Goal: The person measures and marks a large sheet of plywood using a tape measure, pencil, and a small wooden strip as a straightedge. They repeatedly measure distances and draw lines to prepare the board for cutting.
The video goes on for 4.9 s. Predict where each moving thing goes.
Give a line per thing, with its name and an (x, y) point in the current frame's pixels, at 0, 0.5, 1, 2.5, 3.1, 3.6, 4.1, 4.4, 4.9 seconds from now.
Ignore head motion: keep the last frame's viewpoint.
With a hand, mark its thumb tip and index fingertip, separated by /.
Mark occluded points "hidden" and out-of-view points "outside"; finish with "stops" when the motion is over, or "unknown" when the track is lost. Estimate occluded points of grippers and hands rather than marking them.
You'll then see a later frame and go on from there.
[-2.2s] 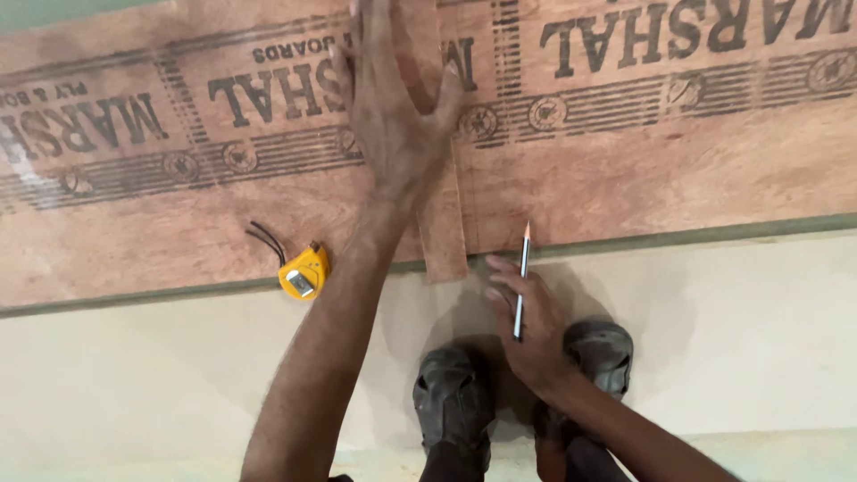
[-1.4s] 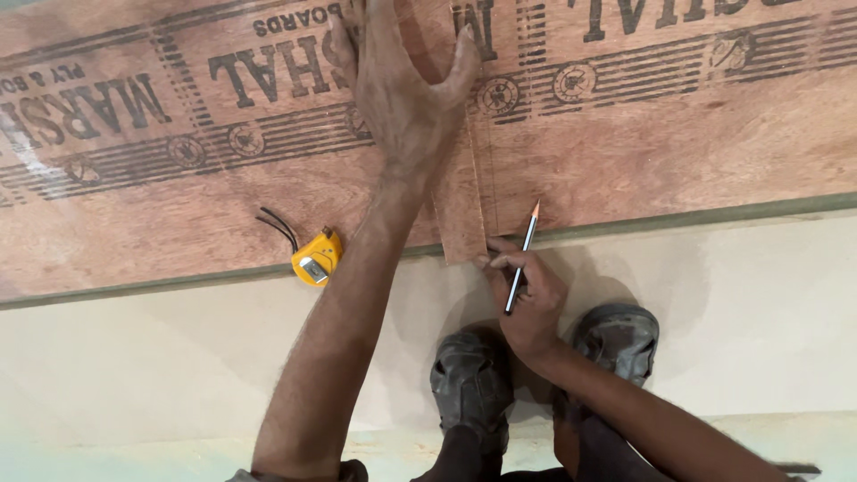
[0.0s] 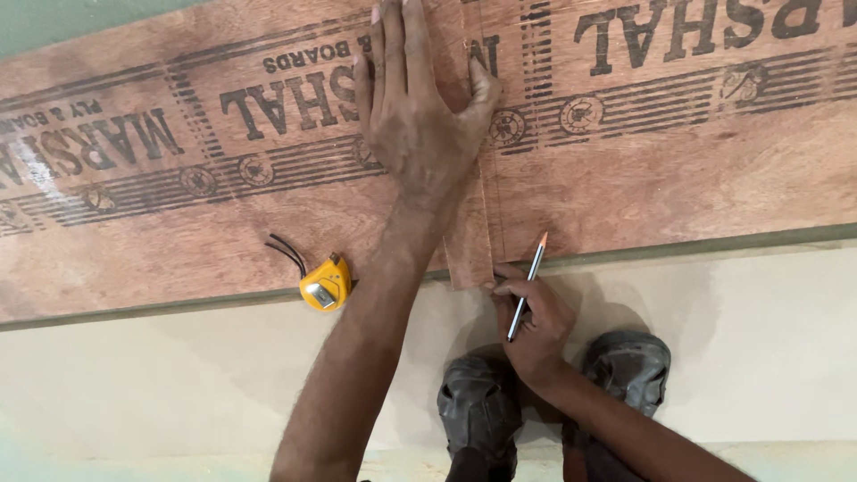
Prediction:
black and white striped pencil: (528, 287) (528, 285) (531, 285) (555, 308) (541, 309) (541, 161) outside (521, 170) (571, 340)
left hand: (470, 63)/outside (470, 61)/outside (472, 62)/(410, 7) (473, 62)/(429, 0) (455, 43)/outside (453, 47)/outside (452, 42)/outside (448, 55)/outside (476, 53)/outside
right hand: (498, 288)/(505, 285) (495, 286)/(504, 286) (499, 290)/(504, 288) (536, 304)/(530, 269) (516, 294)/(515, 283) (508, 159)/(508, 155) outside (505, 169)/(504, 137) (553, 341)/(549, 313)

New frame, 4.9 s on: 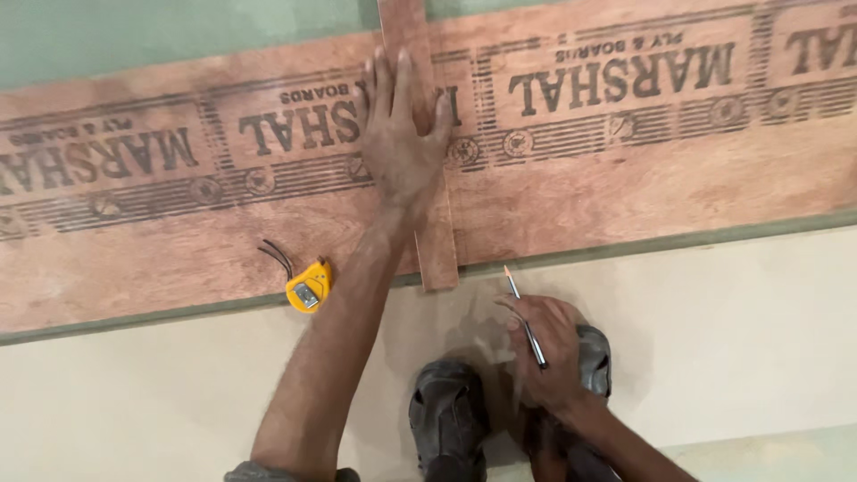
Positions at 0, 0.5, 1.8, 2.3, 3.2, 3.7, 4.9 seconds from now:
yellow tape measure: (308, 288) (308, 288) (488, 301) (561, 368) (473, 435) (610, 425) (571, 444)
black and white striped pencil: (525, 317) (635, 360) outside outside outside outside outside
reddish-brown wooden strip: (422, 127) (599, 178) outside outside stops
left hand: (443, 95)/(400, 44) (600, 272)/(534, 198) (508, 297)/(485, 294) (605, 391)/(568, 350) (498, 431)/(485, 431) (639, 432)/(629, 416) (587, 460)/(573, 450)
right hand: (511, 320)/(506, 296) (612, 348)/(624, 346) outside outside outside outside/(792, 480) outside

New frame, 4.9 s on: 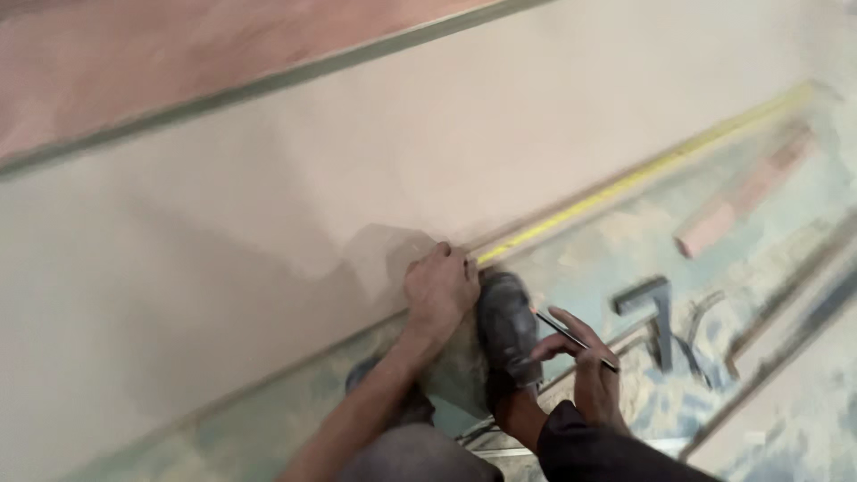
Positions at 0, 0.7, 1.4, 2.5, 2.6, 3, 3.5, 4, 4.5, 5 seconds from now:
yellow tape measure: (462, 265) (306, 365) (344, 332) (345, 333) (344, 333) (345, 336) (344, 332) (346, 332) (345, 332) (352, 322)
black and white striped pencil: (576, 340) (480, 300) (460, 305) (461, 304) (462, 304) (463, 307) (449, 310) (449, 310) (449, 310) (493, 306)
left hand: (476, 265)/(463, 267) (325, 342)/(313, 344) (373, 320)/(360, 321) (374, 322)/(364, 321) (373, 322)/(363, 321) (372, 323)/(363, 322) (372, 321)/(362, 320) (375, 321)/(364, 320) (373, 322)/(363, 321) (373, 311)/(365, 306)
right hand: (595, 349)/(554, 308) (455, 302)/(444, 296) (433, 301)/(427, 292) (430, 297)/(427, 292) (431, 298)/(429, 294) (435, 303)/(430, 296) (424, 304)/(417, 296) (422, 303)/(417, 297) (423, 305)/(416, 298) (463, 301)/(457, 297)

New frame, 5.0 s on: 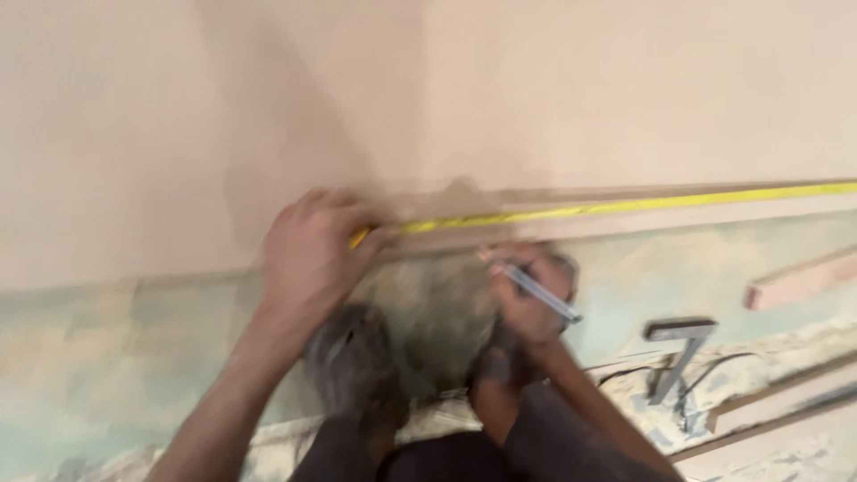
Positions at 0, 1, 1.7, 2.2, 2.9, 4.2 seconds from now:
yellow tape measure: (358, 238) outside outside outside (324, 2) (329, 5)
black and white striped pencil: (532, 287) (531, 304) (655, 144) outside (564, 8) (541, 2)
left hand: (389, 235)/(381, 224) outside outside outside stops
right hand: (497, 265)/(493, 257) (506, 288)/(505, 278) (602, 120)/(599, 110) outside outside outside

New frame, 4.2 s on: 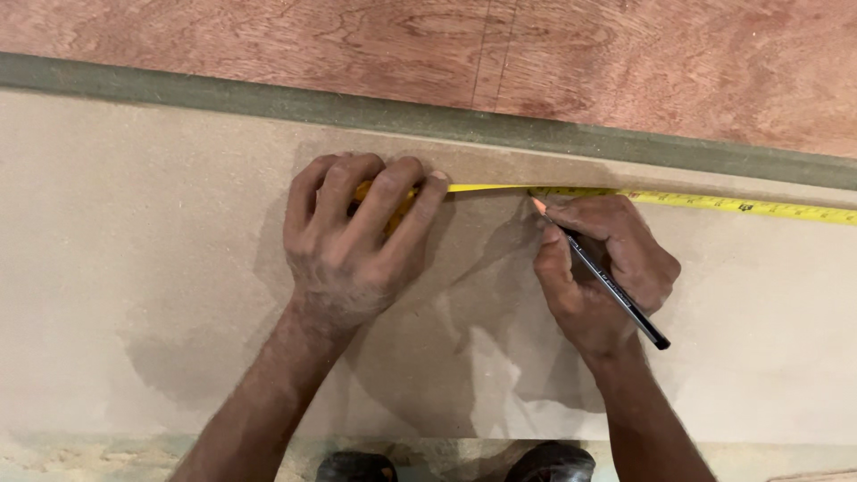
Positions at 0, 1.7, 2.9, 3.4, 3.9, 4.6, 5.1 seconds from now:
yellow tape measure: (382, 199) (482, 315) (227, 373) stops
black and white striped pencil: (599, 272) outside outside outside (493, 474) (494, 472) (490, 468)
reddish-brown wooden strip: hidden outside outside (511, 471) outside outside (580, 454)
left hand: (428, 191)/(433, 177) (519, 338)/(516, 318) (483, 398)/(463, 339) (495, 361)/(446, 300) (509, 350)/(460, 297) (509, 348)/(461, 292) (529, 276)/(501, 206)
right hand: (553, 220)/(552, 200) outside outside/(570, 473) (480, 470)/(493, 464) (464, 453)/(482, 453) (468, 445)/(487, 458) (464, 442)/(481, 456)

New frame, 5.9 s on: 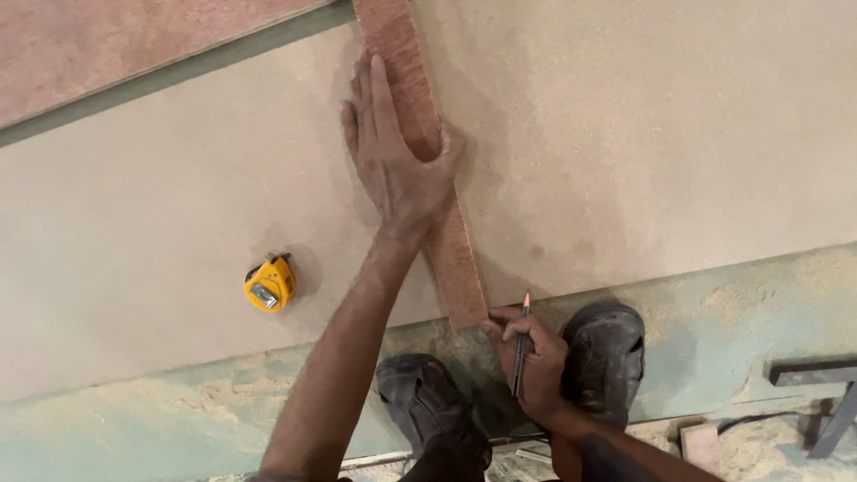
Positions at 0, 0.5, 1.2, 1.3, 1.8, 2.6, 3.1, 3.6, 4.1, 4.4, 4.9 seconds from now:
black and white striped pencil: (521, 345) (521, 351) (523, 345) (523, 345) (525, 349) (535, 324) (532, 349) (515, 245) outside (446, 70) (515, 315)
reddish-brown wooden strip: (422, 147) (423, 151) (426, 153) (426, 151) (427, 153) (429, 158) (434, 164) (422, 147) (412, 122) stops
left hand: (448, 130)/(374, 60) (445, 134)/(373, 64) (449, 125)/(375, 69) (449, 125)/(375, 70) (447, 127)/(374, 62) (440, 115)/(403, 62) (423, 111)/(406, 72) (423, 113)/(403, 59) (419, 123)/(403, 63) stops
right hand: (487, 326)/(509, 334) (486, 328)/(508, 337) (488, 327)/(508, 335) (488, 327)/(508, 335) (491, 325)/(510, 333) (507, 313)/(512, 297) (514, 336)/(508, 327) (484, 235)/(486, 234) outside (434, 74)/(423, 39) (503, 309)/(492, 285)

